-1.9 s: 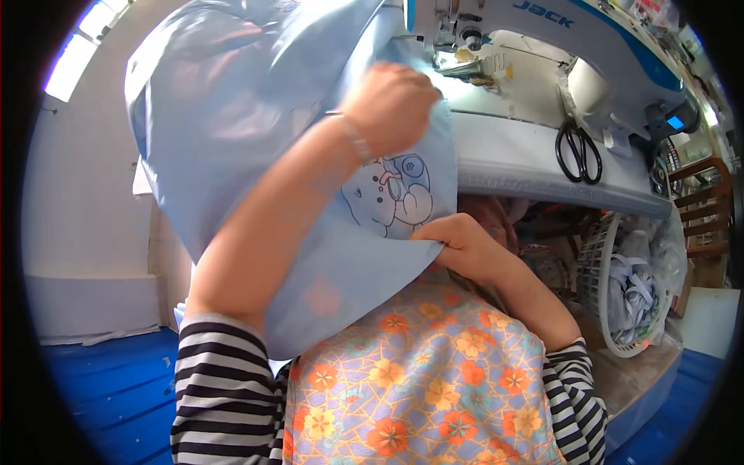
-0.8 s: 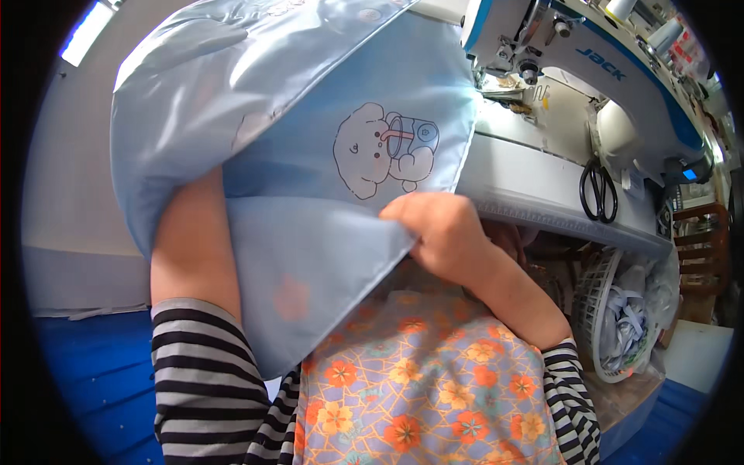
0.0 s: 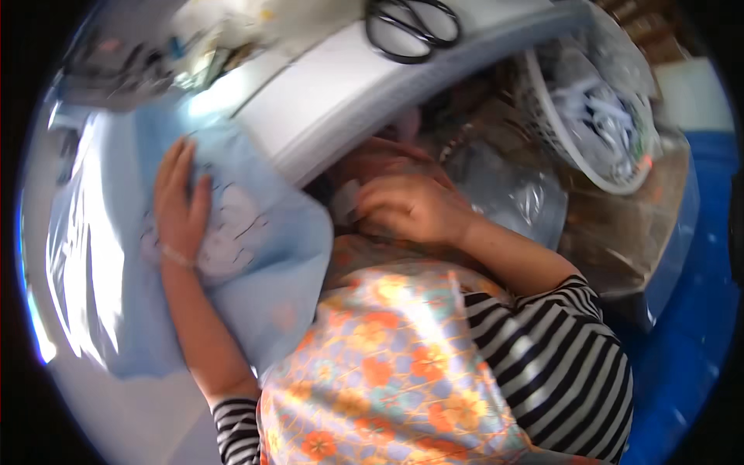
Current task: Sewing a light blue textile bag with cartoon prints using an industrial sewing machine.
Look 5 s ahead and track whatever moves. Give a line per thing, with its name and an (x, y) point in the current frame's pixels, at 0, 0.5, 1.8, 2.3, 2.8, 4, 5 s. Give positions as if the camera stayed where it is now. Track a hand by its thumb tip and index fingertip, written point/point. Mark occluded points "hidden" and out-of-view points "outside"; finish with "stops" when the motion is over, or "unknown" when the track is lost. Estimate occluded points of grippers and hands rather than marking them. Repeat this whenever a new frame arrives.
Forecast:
light blue cartoon-print bag body: (174, 244) (166, 253) (192, 349) (192, 349) (192, 349) (192, 349) (103, 334)
light blue flap panel with grey trim: (506, 192) (496, 193) (68, 322) outside hidden (216, 324) (217, 335)
left hand: (200, 178)/(190, 144) (173, 173)/(175, 144) unknown
right hand: (386, 220)/(375, 209) (527, 229)/(527, 230) unknown

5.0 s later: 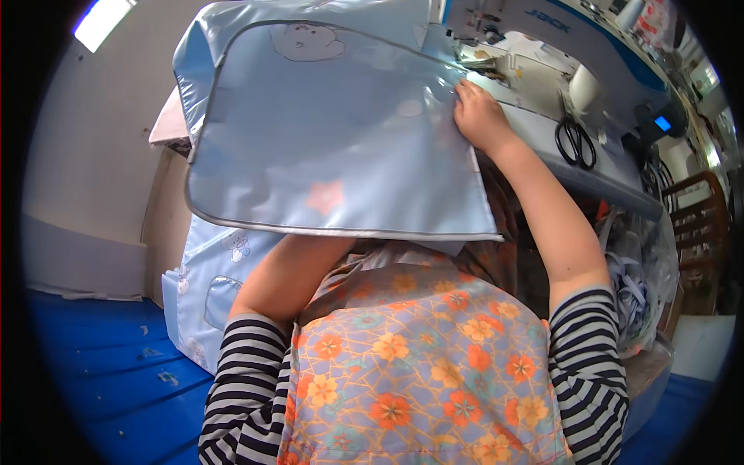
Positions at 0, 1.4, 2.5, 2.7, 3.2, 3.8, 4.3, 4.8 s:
light blue cartoon-print bag body: (314, 17) (338, 269) (384, 16) (382, 15) (381, 8) (373, 10) (365, 13) (362, 14)
light blue flap panel with grey trim: (337, 139) (332, 164) (351, 125) (352, 122) (355, 122) (348, 118) (347, 124) (346, 125)
black-handled scissors: (573, 135) (573, 135) (573, 135) (573, 135) (573, 135) (575, 133) (501, 96) (500, 94)
left hand: (412, 189)/(415, 173) (452, 104)/(460, 99) (454, 93)/(458, 76) (452, 89)/(454, 75) (449, 89)/(455, 75) (454, 91)/(459, 75) stops
right hand: (458, 101)/(457, 87) (458, 100)/(459, 85) (472, 82)/(460, 70) (472, 81)/(461, 69) (490, 119)/(483, 105) (585, 153)/(586, 130) (509, 111)/(504, 87) (508, 106)/(504, 88)

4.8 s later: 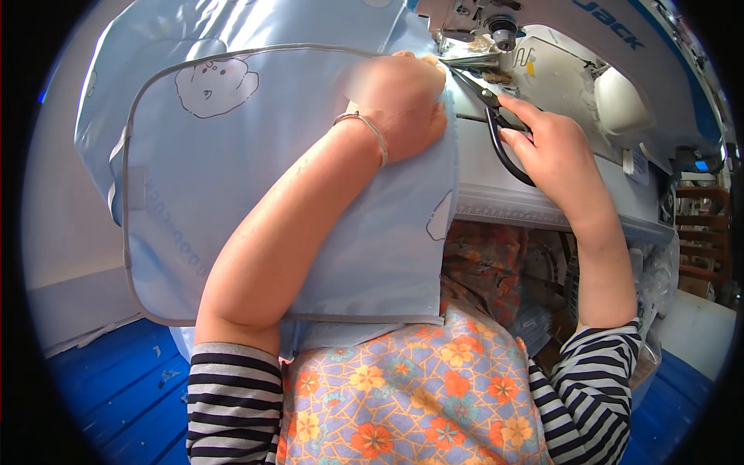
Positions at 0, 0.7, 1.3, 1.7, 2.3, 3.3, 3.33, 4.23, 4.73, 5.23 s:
light blue cartoon-print bag body: (256, 29) (266, 23) (267, 20) (269, 18) (267, 21) (293, 8) (290, 4) (268, 0) (235, 28) outside
light blue flap panel with grey trim: (282, 186) (282, 185) (282, 182) (283, 181) (282, 180) (292, 179) (293, 179) (282, 166) (290, 178) (296, 164)
black-handled scissors: (500, 119) (502, 127) (500, 115) (491, 125) (577, 151) (590, 149) stops
left hand: (434, 102)/(436, 76) (434, 101)/(437, 67) (437, 100)/(434, 76) (441, 97)/(434, 68) (438, 100)/(436, 72) (386, 40)/(390, 34) (379, 32)/(379, 27) (423, 102)/(425, 72) (391, 86)/(408, 57) (363, 179)/(359, 132)
right hand: (509, 134)/(505, 102) (510, 146)/(511, 112) (509, 130)/(507, 96) (497, 139)/(500, 108) (579, 162)/(585, 136) (471, 93)/(451, 75) (472, 93)/(450, 74) (421, 263)/(428, 237) (624, 257)/(624, 253) (632, 256)/(631, 257)

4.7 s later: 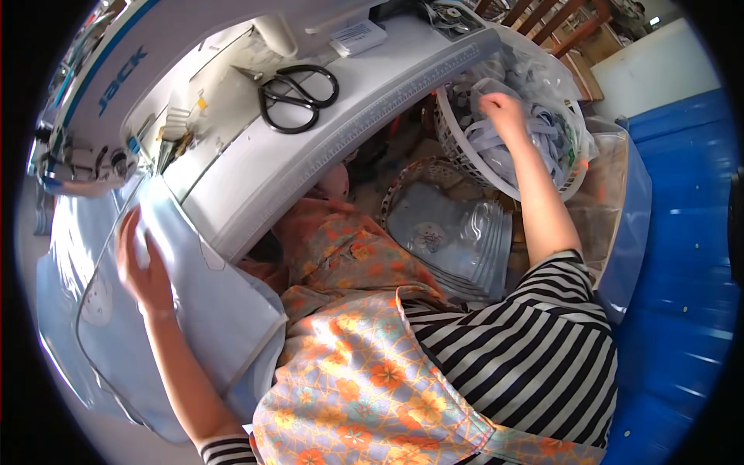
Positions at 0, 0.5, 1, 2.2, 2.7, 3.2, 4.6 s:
light blue cartoon-print bag body: (81, 273) (71, 257) (71, 257) (81, 258) (81, 256) (80, 251) (122, 313)
light blue flap panel with grey trim: (174, 320) (169, 309) (169, 309) (175, 312) (170, 309) (169, 305) (145, 294)
grey ribbon strap: hidden (487, 93) hidden (132, 246) (127, 245) (122, 237) (102, 215)
left hand: (142, 234)/(134, 209) (170, 299)/(146, 279) (264, 233)/(259, 213) (175, 191)/(173, 180) (171, 193)/(169, 183) (172, 192)/(168, 186) (168, 198)/(171, 175)
right hand: (481, 101)/(480, 97) (485, 91)/(487, 93) (256, 223)/(239, 221) (178, 162)/(179, 154) (182, 166)/(173, 167) (207, 186)/(198, 182) (222, 276)/(211, 268)

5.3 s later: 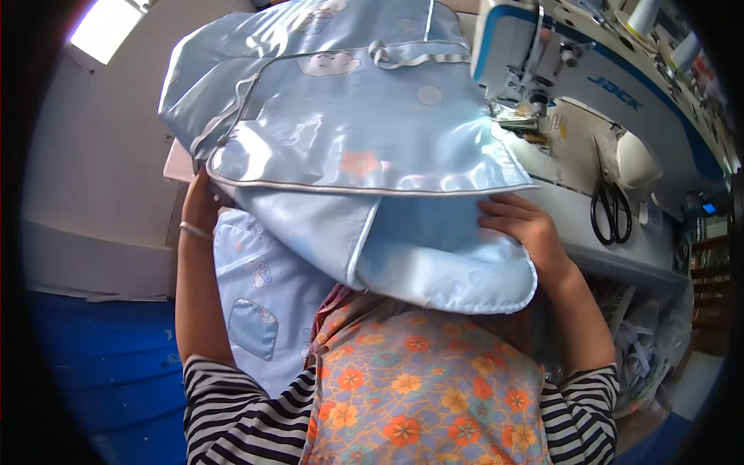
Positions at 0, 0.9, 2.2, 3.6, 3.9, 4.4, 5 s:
light blue cartoon-print bag body: (314, 174) (294, 164) (303, 175) (310, 163) (305, 161) (305, 176) (308, 163)
light blue flap panel with grey trim: (366, 126) (366, 126) (365, 104) (364, 87) (370, 94) (370, 94) (369, 80)
grey ribbon strap: (407, 58) (407, 58) (407, 58) (407, 58) (444, 13) (417, 59) (439, 86)
left hand: (208, 163)/(218, 157) (190, 199)/(192, 189) (483, 154)/(493, 133) (462, 123)/(463, 125) (474, 47)/(476, 37) (399, 83)/(402, 75) (480, 135)/(487, 132)
right hand: (491, 244)/(486, 222) (452, 238)/(446, 222) (467, 233)/(460, 217) (493, 244)/(472, 228) (494, 246)/(475, 229) (498, 239)/(476, 226) (491, 146)/(481, 121)

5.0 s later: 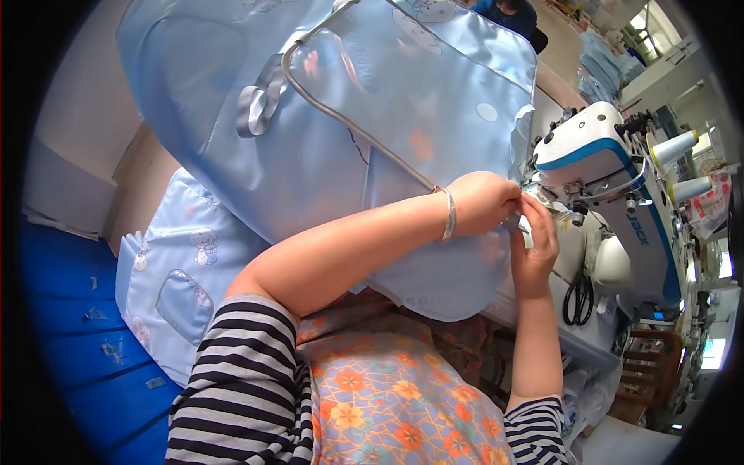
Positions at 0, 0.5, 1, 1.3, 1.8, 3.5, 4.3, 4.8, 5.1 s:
light blue cartoon-print bag body: (325, 163) (336, 160) (347, 159) (358, 161) (368, 153) (377, 149) (368, 128) (362, 151) (368, 149)
light blue flap panel with grey trim: (413, 99) (409, 102) (411, 106) (418, 110) (431, 112) (466, 117) stops
grey ribbon strap: (518, 163) (529, 159) (520, 167) (515, 172) (519, 170) (517, 144) hidden hidden hidden
left hand: (511, 207)/(514, 204) (503, 207)/(500, 210) (502, 226)/(507, 219) (498, 228)/(505, 218) (492, 217)/(506, 211) (361, 247)/(400, 225) (394, 211)/(424, 194) (476, 260)/(474, 255) (492, 247)/(494, 243)
right hand: (516, 220)/(521, 199) (520, 219)/(520, 212) (511, 209)/(512, 217) (530, 219)/(528, 211) (524, 230)/(514, 210) (500, 249)/(499, 235) (496, 231)/(499, 207) (506, 229)/(507, 207) (509, 228)/(508, 209)

